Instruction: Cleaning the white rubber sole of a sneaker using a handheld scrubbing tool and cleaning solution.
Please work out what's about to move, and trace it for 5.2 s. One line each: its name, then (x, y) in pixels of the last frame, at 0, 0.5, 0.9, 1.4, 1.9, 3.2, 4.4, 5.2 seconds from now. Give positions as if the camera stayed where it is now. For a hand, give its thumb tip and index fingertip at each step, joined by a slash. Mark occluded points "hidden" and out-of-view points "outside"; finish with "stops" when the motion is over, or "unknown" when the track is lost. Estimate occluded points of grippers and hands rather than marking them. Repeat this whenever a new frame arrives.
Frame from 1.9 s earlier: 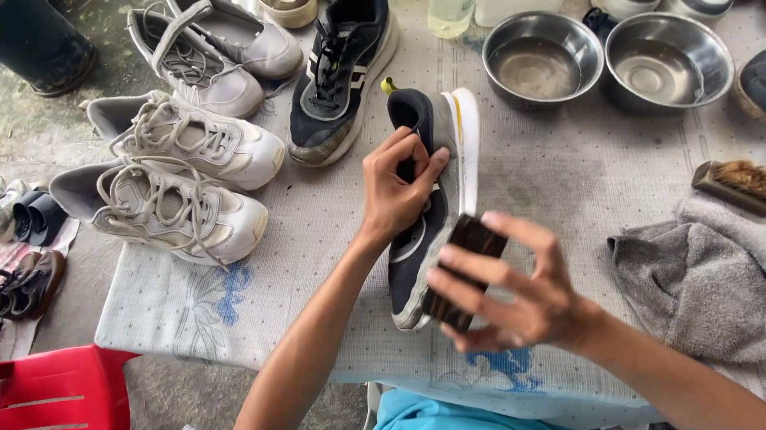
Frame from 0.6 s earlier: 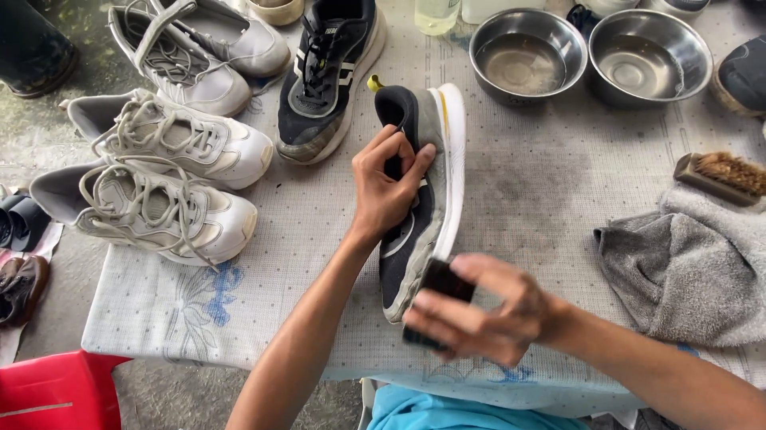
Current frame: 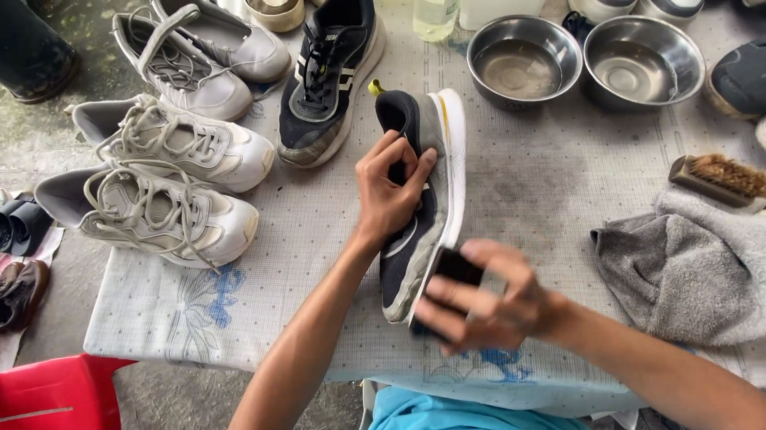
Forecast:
dark wooden scrub brush with white bristles: (446, 293) (456, 275) (442, 293) (468, 247) (448, 274) (477, 218) (467, 268) (431, 321)
right hand: (437, 338)/(429, 294) (435, 322)/(432, 281) (436, 341)/(427, 294) (444, 314)/(440, 262) (437, 322)/(424, 277) (454, 275)/(443, 229) (431, 341)/(427, 276) (422, 374)/(402, 317)

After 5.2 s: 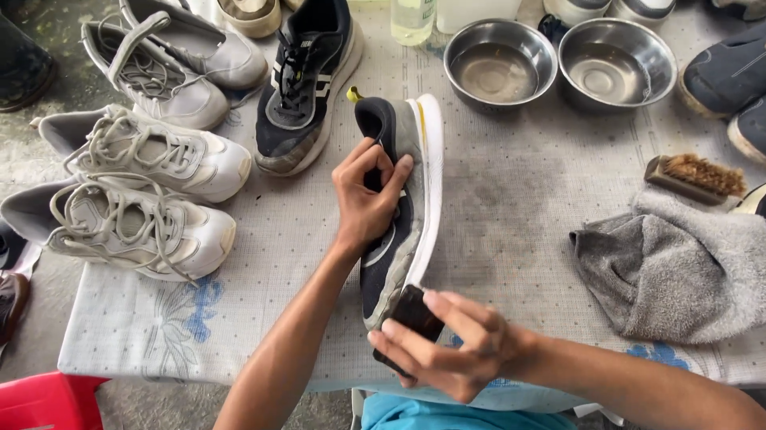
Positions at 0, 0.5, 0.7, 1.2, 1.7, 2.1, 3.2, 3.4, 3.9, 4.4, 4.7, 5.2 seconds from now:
dark wooden scrub brush with white bristles: (408, 330) (445, 270) (432, 289) (453, 242) (449, 266) (423, 310) (421, 304) (427, 295) (449, 264) (433, 287) (423, 303) (447, 271)
right hand: (400, 384)/(379, 327) (412, 334)/(410, 277) (414, 339)/(404, 281) (437, 291)/(432, 237) (415, 311)/(414, 277) (409, 371)/(396, 315) (405, 355)/(395, 302) (409, 354)/(398, 298) (407, 325)/(414, 266) (410, 343)/(405, 281) (401, 347)/(404, 302) (416, 336)/(421, 281)

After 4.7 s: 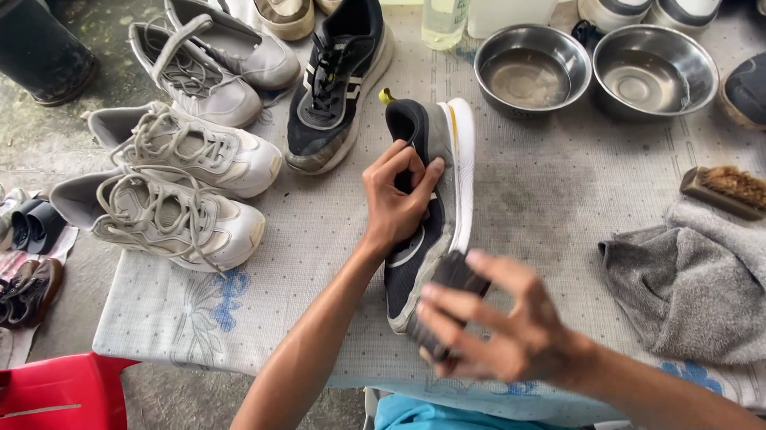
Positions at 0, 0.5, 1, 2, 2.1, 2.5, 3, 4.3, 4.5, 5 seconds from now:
black and grey sneaker with white sole: (429, 215) (430, 215) (429, 217) (422, 212) (424, 215) (417, 213) (417, 213) (412, 215) stops
dark wooden scrub brush with white bristles: (448, 305) (473, 274) (486, 236) (476, 255) (456, 289) (458, 264) (470, 223) (459, 214) (468, 172) (456, 195)
left hand: (439, 158)/(411, 188) (441, 158)/(414, 189) (443, 159)/(417, 189) (428, 156)/(402, 187) (429, 157)/(403, 187) (423, 156)/(398, 186) (422, 156)/(398, 187) (421, 157)/(396, 185) stops
right hand: (424, 347)/(429, 302) (439, 337)/(446, 283) (458, 290)/(462, 248) (444, 317)/(444, 270) (441, 342)/(432, 297) (441, 308)/(439, 260) (439, 284)/(442, 231) (447, 255)/(435, 205) (451, 214)/(445, 172) (445, 238)/(430, 190)

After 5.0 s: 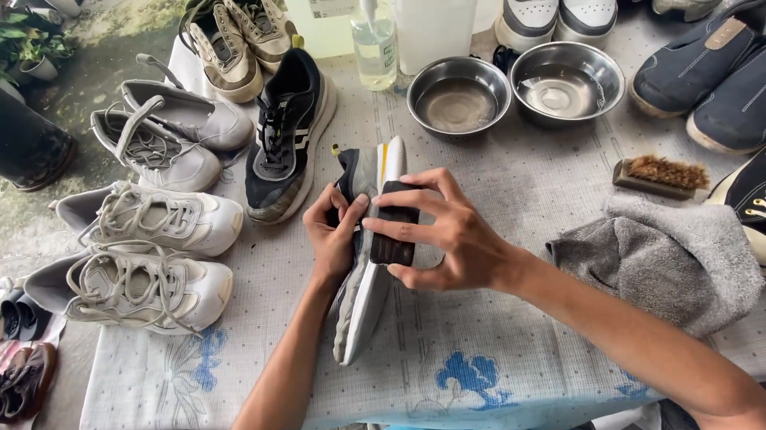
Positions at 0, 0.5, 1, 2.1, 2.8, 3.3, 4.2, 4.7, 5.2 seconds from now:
black and grey sneaker with white sole: (365, 248) (373, 250) (377, 253) (389, 258) stops
dark wooden scrub brush with white bristles: (395, 223) (416, 201) (416, 216) (431, 196) (429, 242) (430, 254) (435, 203) (436, 200) (438, 178)
left hand: (364, 195)/(343, 222) (374, 195)/(353, 224) (381, 196)/(359, 225) (397, 202)/(374, 228) (402, 204)/(380, 229) (404, 204)/(382, 230) (402, 204)/(378, 230) stops
right hand: (391, 264)/(371, 223) (412, 252)/(392, 212) (417, 254)/(393, 221) (432, 234)/(413, 209) (430, 278)/(407, 248) (432, 296)/(406, 260) (439, 242)/(412, 211) (438, 235)/(413, 204) (437, 216)/(419, 186)

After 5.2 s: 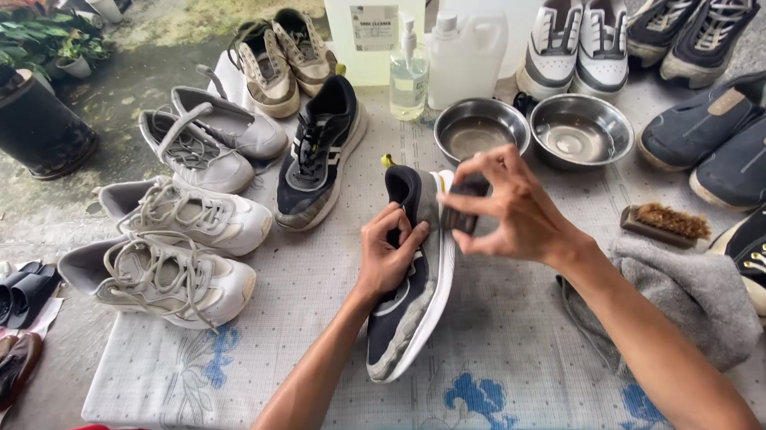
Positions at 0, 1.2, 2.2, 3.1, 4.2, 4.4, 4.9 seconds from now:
dark wooden scrub brush with white bristles: (462, 205) (474, 219) (473, 232) (450, 217) (456, 232) (457, 235) (467, 209)
right hand: (458, 240)/(444, 210) (467, 241)/(461, 208) (463, 249)/(450, 220) (445, 265)/(425, 224) (447, 265)/(432, 225) (448, 268)/(433, 229) (451, 246)/(445, 209)

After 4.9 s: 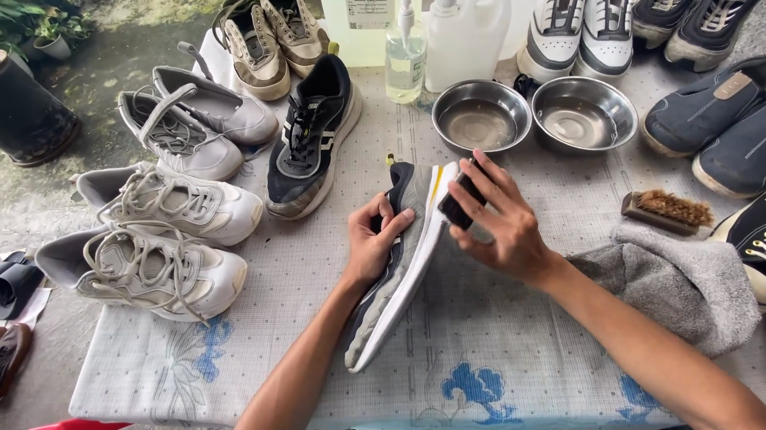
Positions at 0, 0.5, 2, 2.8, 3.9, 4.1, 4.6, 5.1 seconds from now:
dark wooden scrub brush with white bristles: (466, 196) (465, 193) (474, 186) (474, 180) (482, 167) (483, 166) (490, 170) (483, 174)
left hand: (412, 211)/(385, 231) (416, 213)/(388, 234) (420, 216)/(393, 237) (424, 218)/(394, 238) (427, 219)/(395, 237) (425, 218)/(394, 236) (423, 221)/(389, 239) (428, 228)/(389, 242)
right hand: (449, 234)/(443, 196) (451, 232)/(445, 195) (459, 218)/(456, 182) (470, 210)/(460, 178) (485, 178)/(469, 152) (486, 172)/(472, 146) (502, 171)/(480, 146) (479, 192)/(467, 160)

